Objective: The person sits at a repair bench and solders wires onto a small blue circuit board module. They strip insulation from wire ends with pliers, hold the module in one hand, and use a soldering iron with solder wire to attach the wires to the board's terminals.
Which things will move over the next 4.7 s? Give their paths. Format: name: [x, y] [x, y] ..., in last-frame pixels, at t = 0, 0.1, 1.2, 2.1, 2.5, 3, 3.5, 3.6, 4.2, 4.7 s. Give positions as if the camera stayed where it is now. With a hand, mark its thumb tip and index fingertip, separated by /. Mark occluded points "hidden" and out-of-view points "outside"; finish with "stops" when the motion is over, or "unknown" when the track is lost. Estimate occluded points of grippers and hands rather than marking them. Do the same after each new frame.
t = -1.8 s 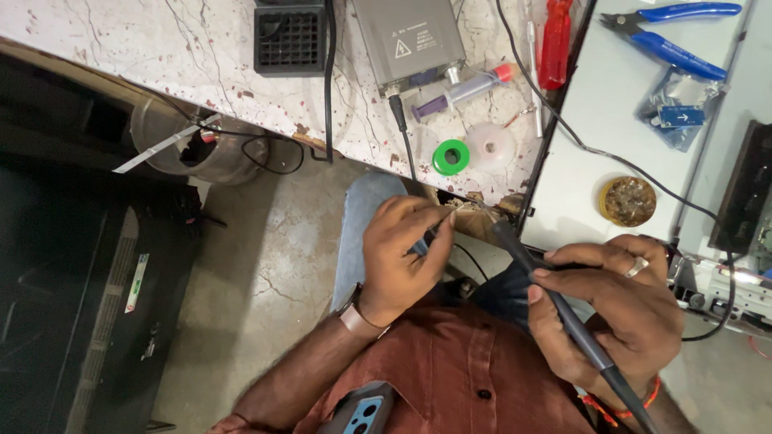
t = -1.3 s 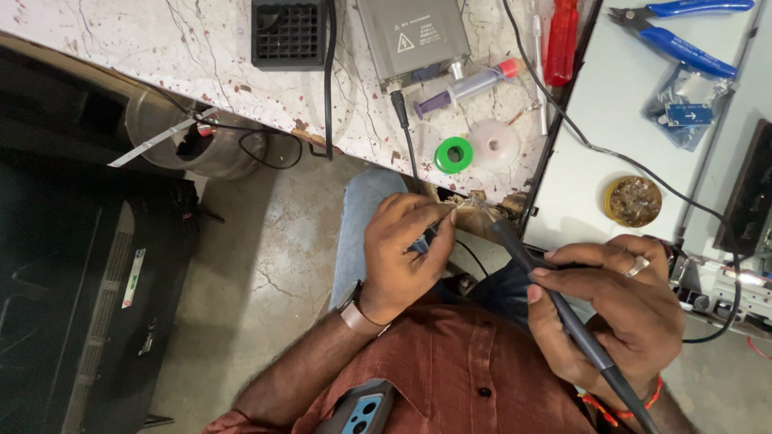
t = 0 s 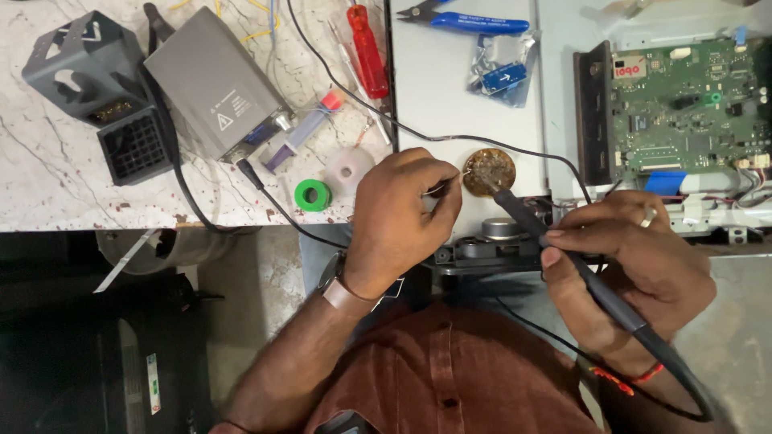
black and grey soldering iron: [563, 250] [560, 248] [553, 252] [560, 256] [572, 251] [633, 230] [634, 214] [633, 215] [626, 211] [646, 195]
thin white wire: [434, 188] [434, 189] [433, 192] [425, 194] [412, 194] [343, 252] [395, 178] [403, 167] [441, 114] [441, 114]
blue and grey twin wire: [273, 24] [273, 24] [273, 24] [273, 24] [273, 24] [273, 24] [273, 24] [273, 24] outside [194, 3]
left hand: [459, 183]/[453, 181] [459, 183]/[453, 183] [456, 183]/[453, 181] [453, 182]/[451, 180] [446, 181]/[441, 180] [325, 176]/[321, 190] outside outside [331, 103]/[321, 97] [138, 42]/[141, 44]
right hand: [551, 251]/[559, 238] [549, 249]/[557, 240] [543, 249]/[549, 240] [548, 253]/[560, 241] [564, 247]/[578, 244] [646, 246]/[649, 244] [648, 227]/[660, 224] [647, 228]/[658, 226] [642, 232]/[649, 232] [654, 222]/[668, 198]

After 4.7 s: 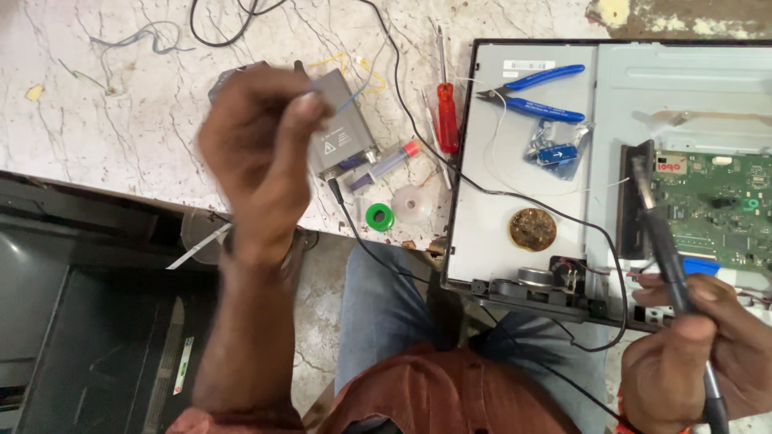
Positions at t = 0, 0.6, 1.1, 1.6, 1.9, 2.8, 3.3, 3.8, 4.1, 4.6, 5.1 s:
black and grey soldering iron: [674, 281] [537, 269] [489, 279] [438, 287] [449, 294] [447, 294] [444, 297] [439, 309] [439, 319] [443, 321] [453, 310]
blue and grey twin wire: [362, 87] [360, 328] [360, 327] [332, 343] [389, 331] [381, 321] [381, 326] [381, 328] [386, 330] [383, 329] [389, 334]
left hand: [316, 100]/[316, 101] [234, 314]/[248, 308] [298, 304]/[306, 301] [367, 343]/[363, 322] [405, 336]/[410, 326] [402, 331]/[398, 322] [404, 334]/[400, 325] [407, 340]/[401, 330] [407, 341]/[401, 336] [404, 336]/[402, 333] [399, 332]/[396, 330]
right hand: [679, 306]/[695, 287] [488, 291]/[518, 263] [448, 312]/[468, 282] [414, 335]/[421, 298] [427, 342]/[430, 304] [423, 336]/[427, 309] [424, 339]/[429, 318] [425, 341]/[427, 333] [427, 352]/[427, 342] [429, 354]/[427, 344] [429, 362]/[447, 335]

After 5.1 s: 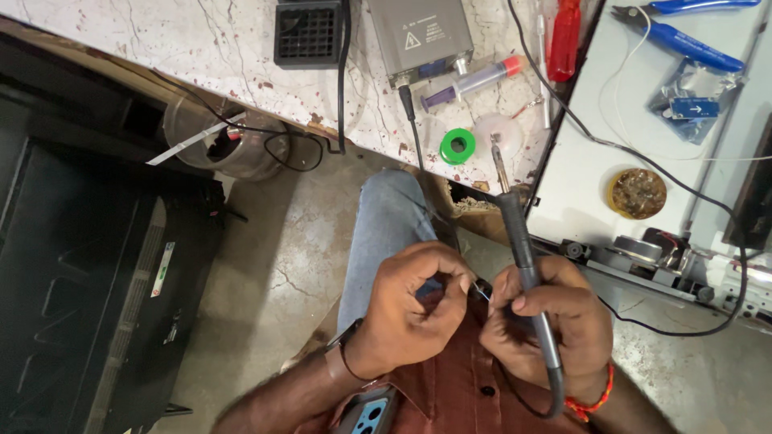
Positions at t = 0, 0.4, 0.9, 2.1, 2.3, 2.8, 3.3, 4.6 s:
black and grey soldering iron: [527, 270] [553, 262] [577, 259] [544, 321] [542, 321] [543, 323] [613, 309] [601, 306]
blue and grey twin wire: [481, 292] [485, 294] [472, 292] [454, 262] [452, 261] [452, 263] [467, 288] [520, 307]
left hand: [458, 283]/[460, 281] [464, 296]/[467, 263] [492, 293]/[490, 296] [482, 245]/[473, 245] [481, 243]/[471, 243] [481, 245]/[472, 243] [498, 282]/[491, 279] [512, 308]/[509, 305]
right hand: [481, 319]/[522, 298] [497, 320]/[547, 296] [514, 306]/[566, 290] [549, 369]/[532, 344] [549, 367]/[532, 344] [551, 369]/[531, 346] [544, 326]/[591, 327] [556, 323]/[598, 322]

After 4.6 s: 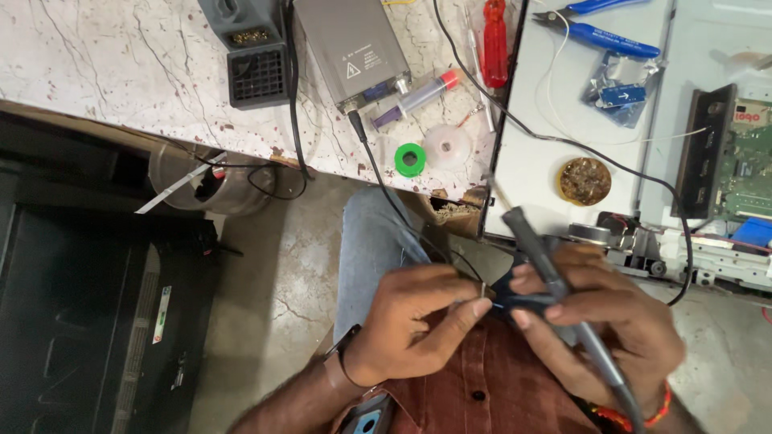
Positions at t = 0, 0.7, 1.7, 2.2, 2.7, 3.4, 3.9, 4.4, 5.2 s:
black and grey soldering iron: [560, 289] [558, 309] [551, 346] [557, 343] [554, 351] [531, 312] [597, 305] [562, 277] [515, 269]
blue and grey twin wire: [489, 301] [438, 295] [440, 288] [438, 288] [443, 292] [461, 328] [445, 336] [379, 270] [374, 252]
left hand: [481, 303]/[478, 301] [466, 294]/[466, 291] [460, 283]/[458, 275] [458, 283]/[458, 274] [465, 289]/[463, 280] [480, 326]/[480, 319] [465, 326]/[467, 323] [399, 255]/[400, 257] [395, 235]/[393, 235]
right hand: [522, 312]/[557, 304] [534, 352]/[552, 330] [583, 393]/[559, 363] [593, 392]/[564, 364] [585, 393]/[564, 371] [502, 323]/[524, 327] [553, 284]/[578, 281] [544, 297]/[562, 278] [497, 257]/[504, 247]

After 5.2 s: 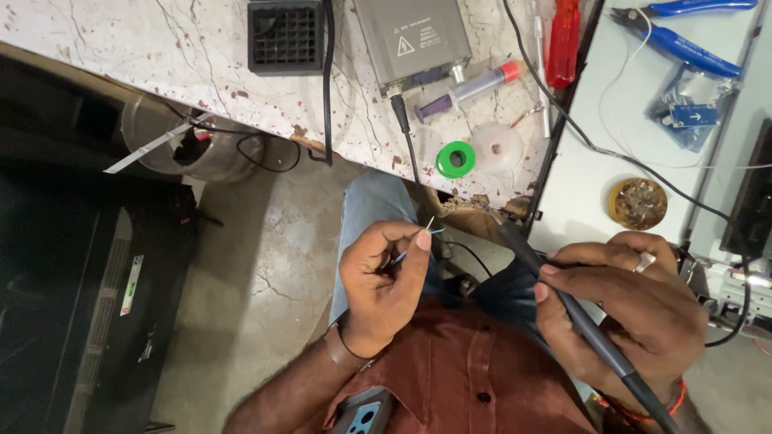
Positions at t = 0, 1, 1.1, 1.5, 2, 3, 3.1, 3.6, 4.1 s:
black and grey soldering iron: [564, 298] [744, 336] [750, 341] [719, 327] [703, 307] [702, 307] [712, 313] [718, 309] [711, 303]
blue and grey twin wire: [399, 257] [553, 221] [594, 207] [576, 204] [585, 206] [613, 198] [614, 198] [607, 201] [605, 202]
left hand: [424, 240]/[422, 240] [582, 222]/[578, 216] [616, 210]/[610, 204] [611, 200]/[607, 198] [611, 202]/[609, 197] [609, 199]/[608, 197] [609, 198]/[607, 197] [603, 201]/[590, 204] [600, 201]/[589, 204]
right hand: [543, 280]/[556, 273] [739, 341]/[759, 350] [754, 339]/[770, 355] [710, 309]/[723, 314] [685, 294]/[704, 289] [689, 297]/[709, 292] [700, 298]/[716, 296] [700, 292]/[725, 286] [690, 286]/[715, 280]

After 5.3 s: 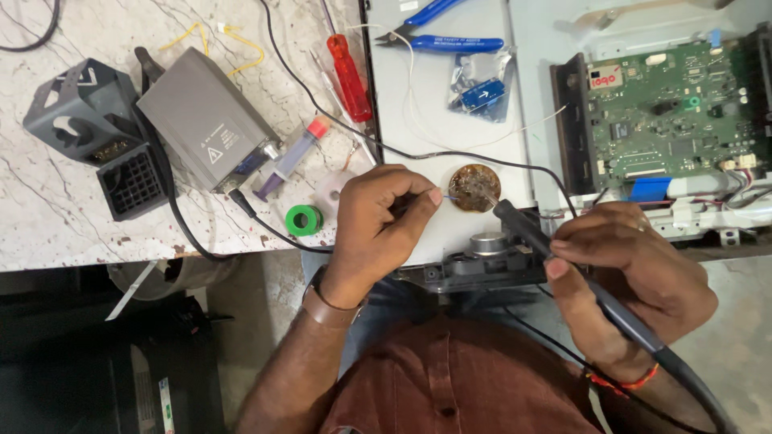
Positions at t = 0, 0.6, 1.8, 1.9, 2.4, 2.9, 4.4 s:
black and grey soldering iron: [568, 264] [717, 284] [705, 248] [700, 246] [702, 256] [509, 221] [521, 182]
blue and grey twin wire: [442, 195] [364, 240] hidden hidden [417, 148] [431, 297] [393, 339]
small blue circuit module: [482, 95] [482, 95] [478, 84] [478, 82] [457, 102] [440, 266] [445, 187]
left hand: [436, 194]/[429, 197] [347, 249]/[346, 236] [463, 118]/[475, 106] [463, 116]/[472, 107] [448, 137]/[450, 122] [404, 313]/[415, 278] [398, 233]/[403, 222]
right hand: [555, 253]/[570, 244] [742, 298]/[744, 275] [766, 303]/[699, 263] [771, 301]/[693, 260] [745, 339]/[684, 273] [474, 250]/[485, 226] [474, 200]/[487, 172]

